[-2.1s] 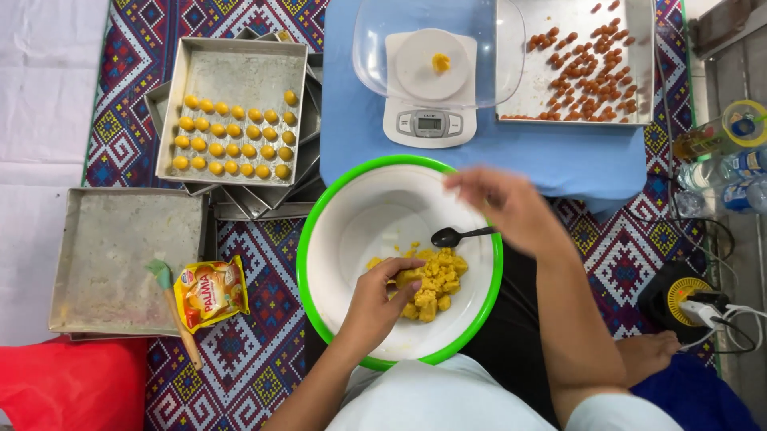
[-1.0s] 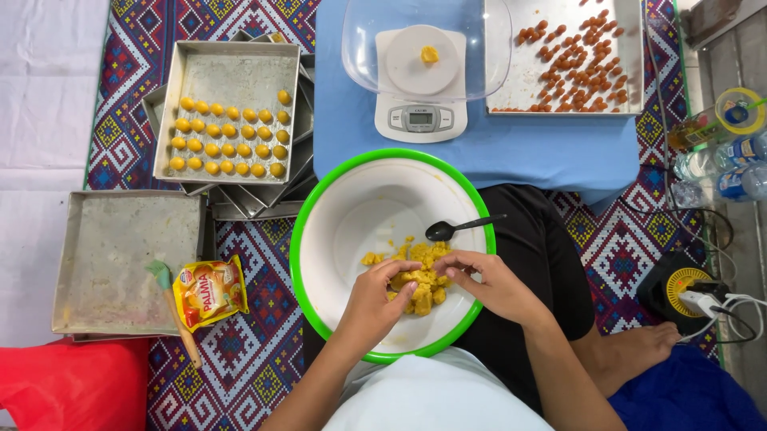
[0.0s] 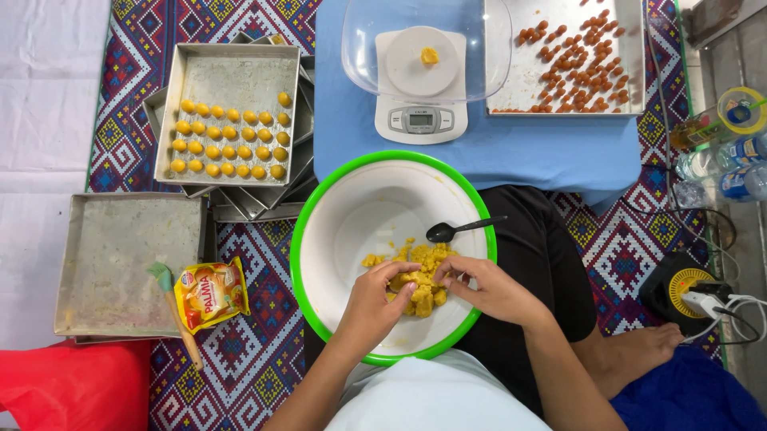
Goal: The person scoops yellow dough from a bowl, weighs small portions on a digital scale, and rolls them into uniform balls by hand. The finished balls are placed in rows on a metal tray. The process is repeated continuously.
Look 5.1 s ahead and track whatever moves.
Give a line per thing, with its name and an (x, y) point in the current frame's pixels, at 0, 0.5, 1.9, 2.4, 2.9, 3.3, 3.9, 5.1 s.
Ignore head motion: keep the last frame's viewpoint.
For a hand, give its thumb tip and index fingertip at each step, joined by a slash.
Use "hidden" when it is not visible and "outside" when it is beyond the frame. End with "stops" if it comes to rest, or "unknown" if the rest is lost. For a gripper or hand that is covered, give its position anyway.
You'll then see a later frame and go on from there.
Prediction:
left hand: (414, 282)/(420, 263) (413, 282)/(418, 264) (410, 282)/(416, 266) (412, 282)/(415, 263) (416, 279)/(410, 245) (424, 282)/(425, 262) (413, 275)/(416, 255) (421, 280)/(418, 263)
right hand: (443, 280)/(436, 282) (469, 156)/(467, 151) (460, 179)/(446, 176) (441, 276)/(436, 270) (424, 277)/(414, 262) (430, 275)/(421, 268) (438, 269)/(435, 268) (431, 282)/(420, 268)

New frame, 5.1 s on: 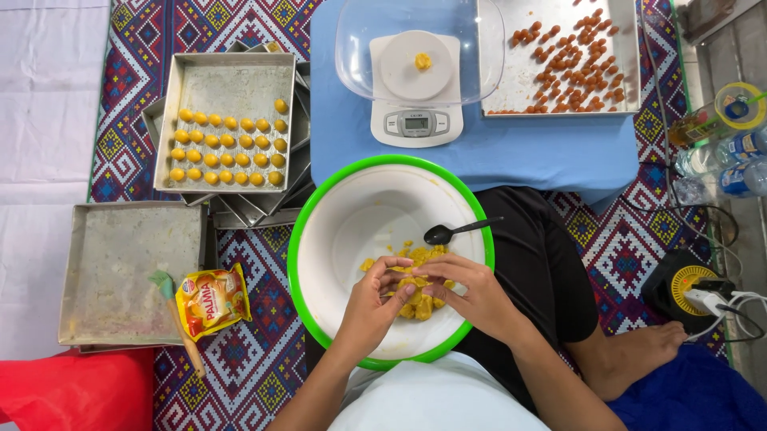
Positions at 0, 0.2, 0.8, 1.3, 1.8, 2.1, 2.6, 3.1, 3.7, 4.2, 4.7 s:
small yellow dough portion: (423, 61) (423, 61) (423, 61) (423, 61) (423, 61) (423, 61) (420, 60) (433, 252) (427, 278) (425, 287) (413, 285)
large yellow dough lump: (407, 281) (406, 284) (401, 282) (399, 281) (402, 288) (401, 295) (415, 301) (418, 303) hidden hidden hidden
left hand: (416, 285)/(412, 268) (417, 286)/(414, 270) (410, 284)/(413, 269) (406, 283)/(409, 266) (414, 287)/(415, 280) (417, 293)/(417, 292) (428, 305)/(435, 285) (378, 265)/(387, 242) (415, 287)/(422, 261) (432, 296)/(423, 266) (413, 285)/(411, 262)
right hand: (426, 288)/(414, 274) (425, 286)/(418, 281) (439, 260)/(427, 256) (430, 265)/(421, 258) (423, 278)/(412, 270) (452, 111)/(446, 96) (421, 59)/(411, 65) (426, 252)/(421, 242) (434, 282)/(423, 276) (427, 291)/(418, 287) (429, 300)/(425, 268)

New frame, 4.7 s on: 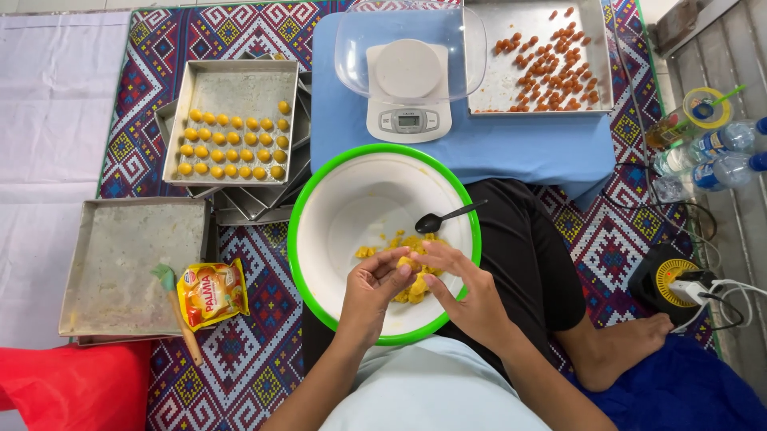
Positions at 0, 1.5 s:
right hand: (424, 277)/(419, 247) (455, 259)/(470, 233)

